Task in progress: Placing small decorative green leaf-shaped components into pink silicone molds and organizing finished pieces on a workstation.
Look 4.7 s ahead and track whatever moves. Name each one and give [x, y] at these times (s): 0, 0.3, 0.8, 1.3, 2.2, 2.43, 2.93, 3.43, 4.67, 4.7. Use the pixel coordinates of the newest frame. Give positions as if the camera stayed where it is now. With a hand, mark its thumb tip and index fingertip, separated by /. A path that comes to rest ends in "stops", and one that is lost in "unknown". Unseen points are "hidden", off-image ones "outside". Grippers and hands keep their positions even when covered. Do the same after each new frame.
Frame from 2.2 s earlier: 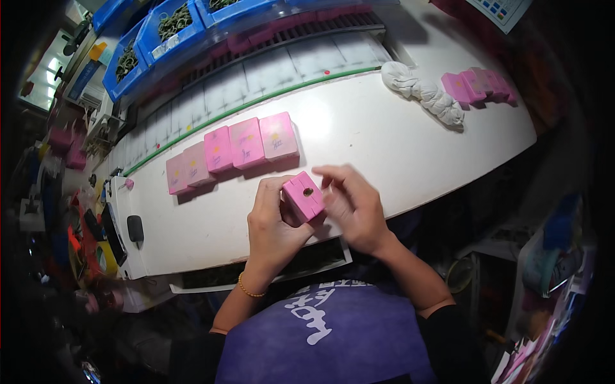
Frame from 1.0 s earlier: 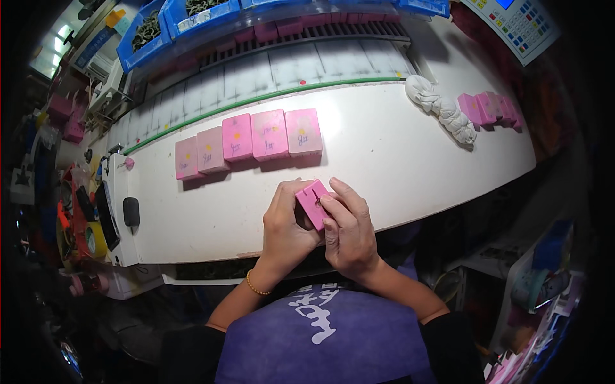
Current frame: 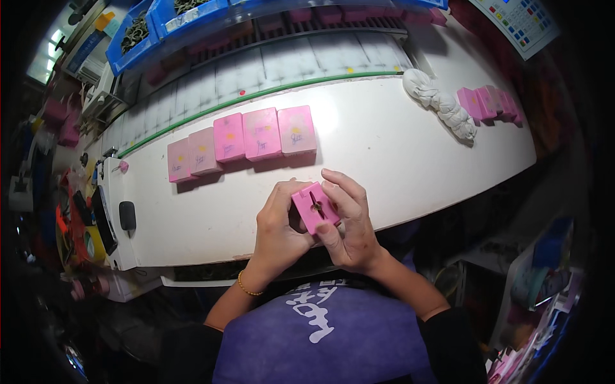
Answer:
pink silicone mold: [315, 207] [312, 207] [301, 208] [303, 209] [306, 196] [317, 190] [314, 193] [310, 209] [257, 176] [257, 176]
white knotted cloth pouch: [439, 104] [439, 104] [439, 104] [439, 104] [439, 104] [439, 104] [439, 104] [348, 187] [433, 154] [433, 154]
dark green wax ring with stem: [316, 205] [314, 206] [311, 206] [314, 206] [349, 127] [347, 131] [347, 131] [347, 131] [347, 173] [346, 181]
pink and yellow mold core half: hidden hidden [308, 195] [310, 198] [342, 126] [341, 127] [340, 127] [340, 127] [350, 161] [348, 168]
pink and yellow mold core half: hidden hidden [314, 215] [317, 216] hidden hidden [349, 145] [349, 145] [339, 184] [339, 192]
left hand: [330, 221]/[308, 188] [332, 224]/[308, 187] [317, 222]/[298, 186] [299, 220]/[291, 184] [310, 188]/[292, 192] [324, 205]/[288, 148] [332, 229]/[307, 151] [334, 223]/[307, 146] [294, 215]/[300, 187] [311, 224]/[310, 198]
right hand: [322, 218]/[326, 181] [333, 224]/[337, 183] [343, 191]/[320, 188] [325, 224]/[310, 181] [330, 190]/[322, 148] [336, 152]/[328, 117] [433, 115]/[434, 78] [372, 221]/[338, 194] [339, 189]/[354, 126] [335, 200]/[351, 136]

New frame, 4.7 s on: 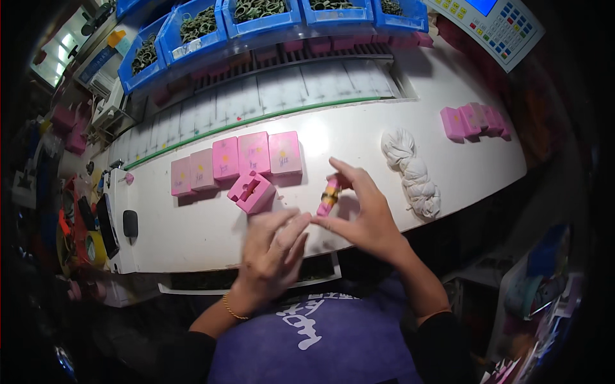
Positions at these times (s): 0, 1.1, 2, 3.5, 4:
dark green wax ring with stem: [330, 196] [316, 199] [324, 174] [309, 183] [309, 183]
pink and yellow mold core half: [332, 185] [357, 157] [357, 157] [334, 210] [331, 208]
pink and yellow mold core half: [325, 206] [318, 208] [311, 220] [318, 219] [317, 221]
left hand: [298, 234]/[297, 210] [311, 201]/[321, 224] [298, 214]/[299, 244] [320, 227]/[318, 204] [324, 230]/[315, 195]
right hand: [322, 214]/[336, 157] [323, 219]/[320, 189] [330, 195]/[320, 164] [340, 217]/[334, 193] [338, 215]/[335, 183]

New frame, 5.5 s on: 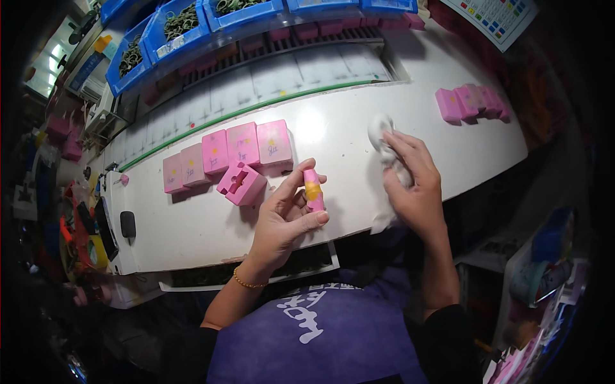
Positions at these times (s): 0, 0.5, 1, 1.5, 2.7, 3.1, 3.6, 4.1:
pink silicone mold: [241, 184] [241, 184] [244, 189] [244, 198] [284, 247] [263, 223] [232, 208] [245, 203]
white knotted cloth pouch: [392, 168] [404, 150] stops
pink and yellow mold core half: [311, 181] [318, 197] [213, 169] [246, 194] hidden hidden hidden hidden
pink and yellow mold core half: [315, 201] [316, 214] [217, 186] [251, 203] hidden hidden hidden hidden
left hand: [328, 217]/[312, 162] [321, 226]/[313, 178] [244, 197]/[242, 176] [235, 196]/[241, 176] [272, 278]/[299, 232] [269, 242]/[263, 210] [246, 215]/[219, 196] [253, 220]/[226, 200]
right hand: [384, 180]/[384, 141] [325, 226]/[326, 182] [216, 205]/[218, 158] [259, 215]/[253, 175] [283, 279]/[262, 246] [303, 232]/[287, 182] [505, 18]/[518, 25] [510, 30]/[530, 36]

